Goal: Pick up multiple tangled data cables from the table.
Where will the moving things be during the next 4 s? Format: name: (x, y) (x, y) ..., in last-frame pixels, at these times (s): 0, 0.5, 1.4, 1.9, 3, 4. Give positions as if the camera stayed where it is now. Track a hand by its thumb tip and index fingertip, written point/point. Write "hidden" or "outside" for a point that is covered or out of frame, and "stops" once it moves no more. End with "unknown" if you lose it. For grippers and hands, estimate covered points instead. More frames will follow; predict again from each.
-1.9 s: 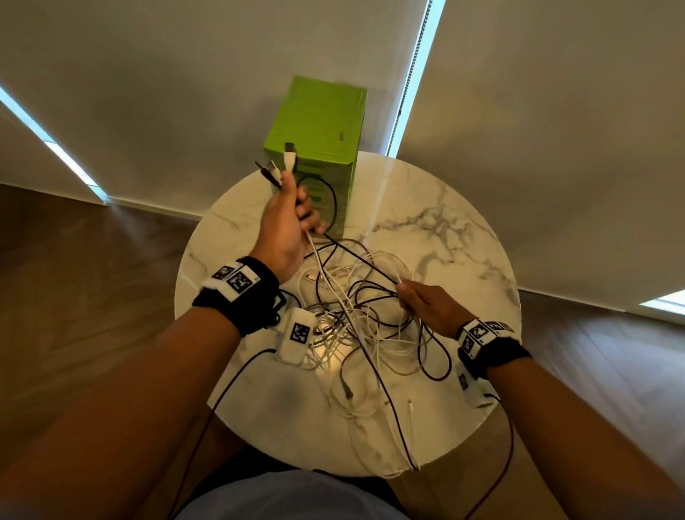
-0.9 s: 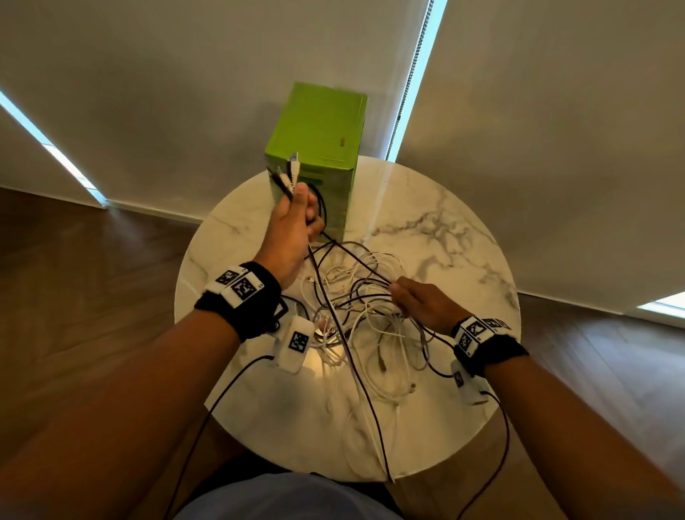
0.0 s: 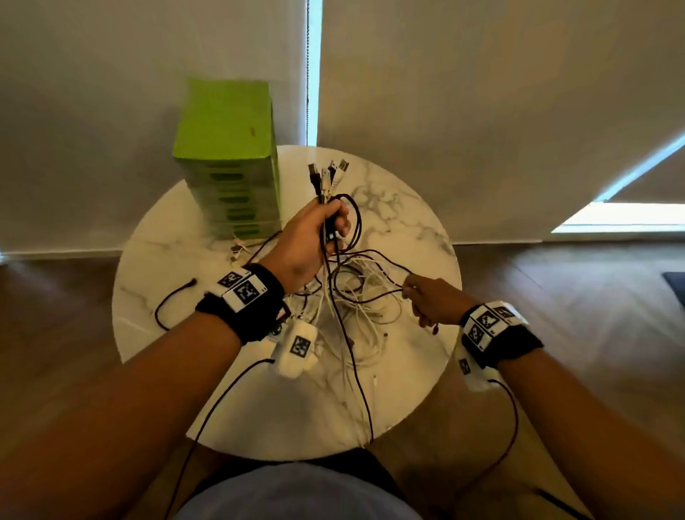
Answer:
bundle of black and white data cables: (325, 204) (364, 260) (338, 261) (353, 268) (366, 270) (202, 241)
black data cable: (369, 255) (369, 320) (390, 309) (376, 308) (385, 379) hidden
left hand: (335, 204)/(343, 213) (371, 263)/(382, 272) (346, 258)/(353, 275) (362, 268)/(367, 286) (375, 266)/(388, 288) (194, 292)/(175, 302)
right hand: (405, 289)/(407, 299) (372, 340)/(371, 307) (382, 351)/(391, 319) (390, 356)/(394, 287) (345, 337)/(347, 293) (170, 261)/(171, 286)

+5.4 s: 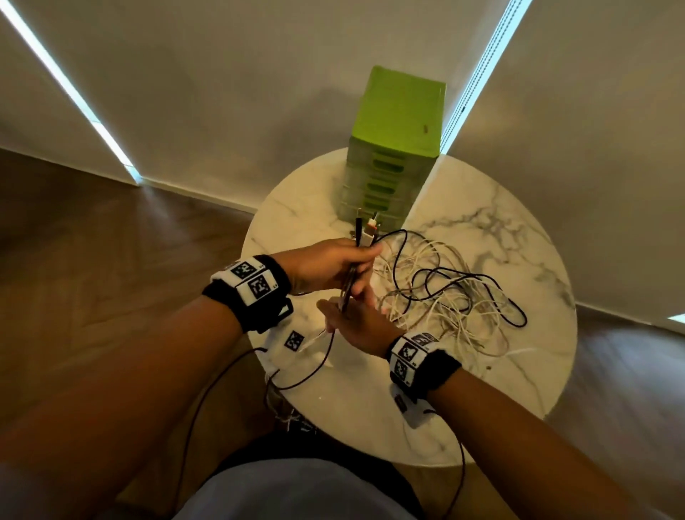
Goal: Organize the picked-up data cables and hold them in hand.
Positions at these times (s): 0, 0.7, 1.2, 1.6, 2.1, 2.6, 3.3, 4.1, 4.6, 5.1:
bundle of black and white data cables: (359, 249) (323, 233) (345, 236) (365, 226) (362, 229) (367, 228) (337, 197) (320, 144) (390, 217) (361, 172)
white data cable: hidden (364, 244) (399, 205) (393, 238) (405, 230) (391, 260) (395, 210) (387, 226) (411, 228) (391, 224)
left hand: (379, 246)/(359, 270) (340, 237)/(325, 244) (362, 238)/(351, 244) (383, 219)/(384, 219) (391, 220)/(385, 226) (376, 223)/(390, 250) (351, 186)/(360, 225) (328, 131)/(341, 163) (410, 208)/(414, 239) (376, 169)/(379, 190)
right hand: (319, 302)/(330, 323) (358, 268)/(360, 265) (396, 195)/(395, 189) (383, 238)/(390, 238) (412, 244)/(405, 256) (398, 265)/(392, 283) (423, 223)/(422, 249) (434, 267)/(439, 280) (410, 233)/(410, 248) (429, 266)/(437, 277)

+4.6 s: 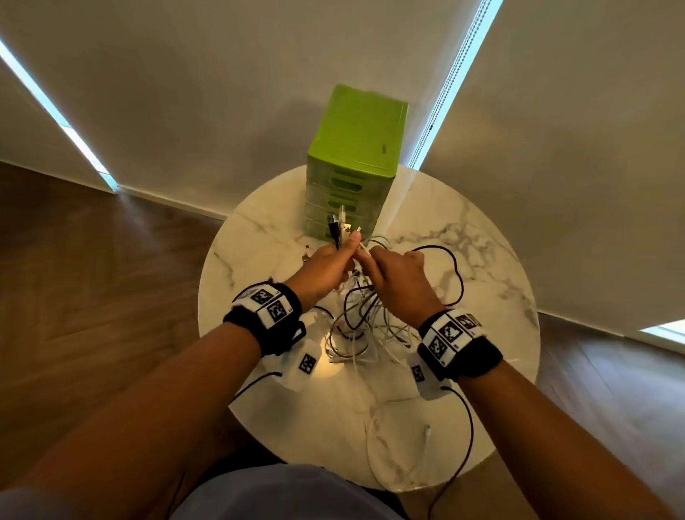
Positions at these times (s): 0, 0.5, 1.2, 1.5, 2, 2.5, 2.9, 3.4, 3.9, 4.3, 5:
bundle of black and white data cables: (340, 238) (305, 195) (237, 211) (99, 226) (48, 269) (91, 265) (51, 246) (120, 239) (162, 233) (157, 223) (235, 218)
white data cable: (363, 250) (345, 244) (275, 253) (176, 230) (143, 306) (135, 311) (137, 309) hidden hidden hidden hidden
left hand: (360, 230)/(366, 260) (322, 191)/(323, 213) (265, 201)/(271, 220) (128, 198)/(145, 230) (66, 248)/(90, 271) (106, 251)/(130, 276) (61, 229)/(113, 255) (134, 222)/(133, 215) (178, 220)/(162, 207) (165, 226)/(133, 162) (228, 351)/(224, 301)
right hand: (361, 255)/(363, 269) (388, 285)/(397, 296) (266, 276)/(263, 265) (194, 248)/(183, 255) (201, 376)/(204, 358) (137, 290)/(134, 237) (203, 331)/(178, 336) (143, 269)/(143, 276) (155, 259)/(146, 252) (163, 252)/(161, 269) (203, 245)/(215, 249)

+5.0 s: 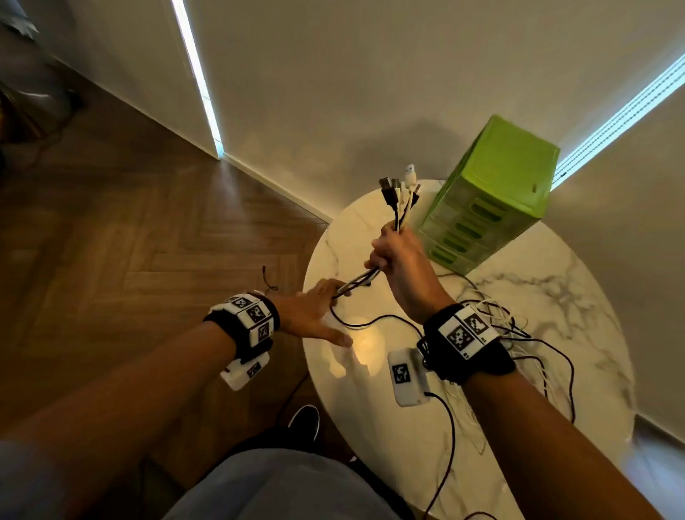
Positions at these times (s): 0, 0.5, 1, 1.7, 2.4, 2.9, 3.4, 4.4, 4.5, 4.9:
bundle of black and white data cables: (397, 220) (415, 267) (413, 242) (414, 241) (426, 252) (464, 252) (456, 232) (488, 238) (489, 234) (422, 155)
grey braided data cable: (458, 274) (458, 274) (458, 274) (436, 275) (468, 268) (497, 272) (487, 293) (516, 274) (510, 278) (483, 253)
left hand: (351, 338)/(345, 289) (425, 270)/(437, 285) (426, 237)/(424, 254) (424, 244)/(418, 254) (454, 270)/(437, 264) (494, 256)/(492, 266) (470, 234)/(473, 264) (498, 239)/(505, 265) (499, 234)/(500, 259) (432, 144)/(439, 172)
right hand: (375, 239)/(385, 245) (394, 306)/(395, 300) (372, 307)/(379, 302) (430, 285)/(435, 283) (479, 269)/(463, 270) (484, 274)/(482, 267) (465, 320)/(470, 320) (482, 288)/(481, 311) (475, 292)/(475, 313) (503, 306)/(502, 327)

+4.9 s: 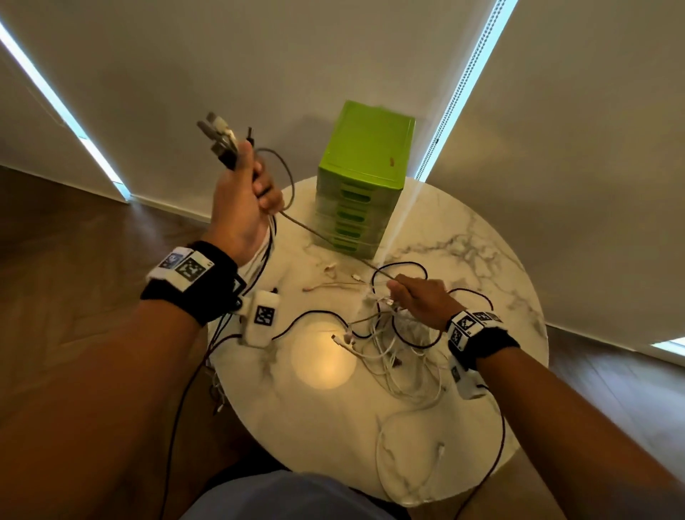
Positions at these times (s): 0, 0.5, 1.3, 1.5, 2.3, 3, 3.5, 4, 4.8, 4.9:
bundle of black and white data cables: (236, 159) (332, 235) (299, 220) (326, 239) (310, 221) (162, 231) (112, 274) (53, 256) (51, 250) (82, 256)
grey braided data cable: (326, 239) (356, 252) (337, 275) (346, 268) (318, 277) (223, 295) (101, 333) (101, 331) (100, 316) (109, 317)
left hand: (245, 145)/(258, 172) (358, 235)/(350, 261) (319, 219)/(318, 236) (342, 244)/(341, 251) (319, 227)/(318, 231) (182, 233)/(190, 248) (131, 276)/(145, 278) (71, 249)/(94, 262) (71, 241)/(95, 259) (104, 249)/(122, 273)
right hand: (385, 281)/(395, 300) (352, 255)/(352, 272) (373, 271)/(363, 264) (366, 264)/(360, 266) (391, 307)/(393, 299) (275, 269)/(271, 271) (196, 333)/(190, 294) (161, 349)/(193, 367) (168, 335)/(157, 338) (140, 322)/(140, 300)

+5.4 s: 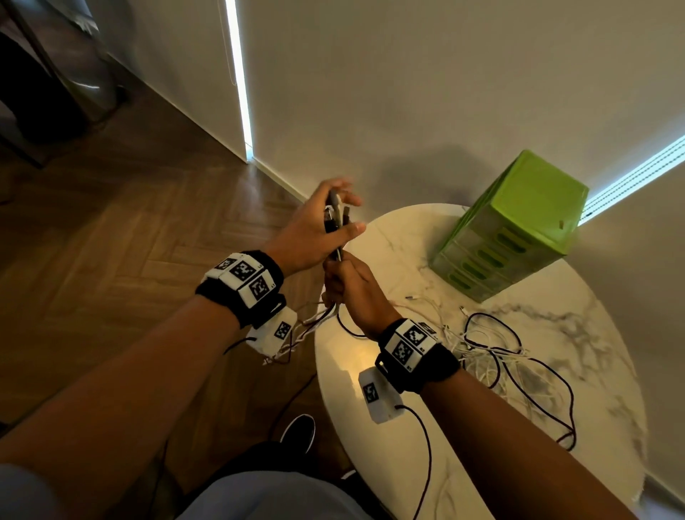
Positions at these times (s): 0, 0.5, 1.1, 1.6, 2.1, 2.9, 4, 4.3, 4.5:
bundle of black and white data cables: (336, 227) (380, 250) (427, 247) (419, 278) (403, 258) (408, 283) (444, 270) (439, 270) (427, 252)
rose-gold data cable: (417, 313) (417, 313) (417, 313) (417, 313) (417, 313) (417, 327) (438, 298) (424, 307) (419, 308)
left hand: (359, 227)/(348, 178) (374, 294)/(367, 236) (373, 341)/(352, 335) (437, 281)/(453, 288) (427, 259)/(409, 272) (415, 304)/(412, 296) (461, 270)/(453, 294) (454, 279)/(455, 275) (441, 256)/(445, 275)
right hand: (332, 266)/(335, 275) (367, 267)/(364, 281) (396, 268)/(410, 273) (391, 335)/(403, 326) (350, 327)/(354, 322) (427, 340)/(434, 329) (463, 311)/(459, 319) (448, 323)/(439, 335) (439, 339)/(439, 357)

